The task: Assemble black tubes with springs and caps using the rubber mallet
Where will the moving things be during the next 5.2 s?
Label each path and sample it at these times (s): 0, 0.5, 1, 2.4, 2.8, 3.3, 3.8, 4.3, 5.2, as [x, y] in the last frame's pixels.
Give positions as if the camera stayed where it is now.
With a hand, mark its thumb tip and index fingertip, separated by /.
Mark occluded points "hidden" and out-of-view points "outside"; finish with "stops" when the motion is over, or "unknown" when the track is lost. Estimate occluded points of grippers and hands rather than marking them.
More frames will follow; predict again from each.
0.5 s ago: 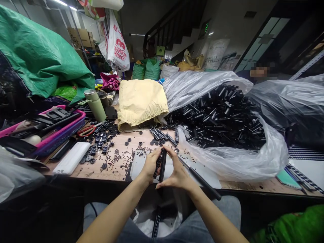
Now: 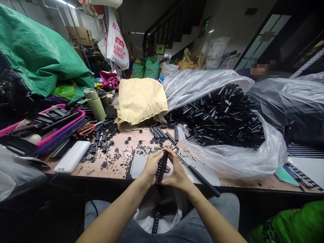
mallet with black handle: [196, 173] [196, 173] [190, 178] [196, 175] stops
black strip with metal springs: [159, 167] [165, 165] [165, 164] [153, 218] stops
black plastic tube casing: [164, 165] [167, 164] [167, 163] [154, 219] stops
black strip with metal springs: hidden hidden hidden [159, 135] [161, 145] [161, 154] [162, 165] [162, 172] [166, 164]
black plastic tube casing: hidden hidden hidden [190, 130] [174, 153] [185, 163] [174, 164] [166, 170] [169, 163]
left hand: [165, 152]/[167, 150] [162, 168]/[168, 161] [166, 173]/[168, 162] [164, 136]/[164, 136] [169, 148]/[166, 150] [169, 163]/[170, 163] [168, 152]/[171, 152] [168, 154]/[171, 156] [162, 167]/[169, 162]
right hand: [160, 180]/[167, 150] [179, 169]/[183, 161] [189, 179]/[188, 186] [187, 133]/[186, 135] [170, 156]/[173, 141] [182, 162]/[182, 158] [170, 175]/[179, 148] [163, 184]/[169, 154] [189, 167]/[191, 168]

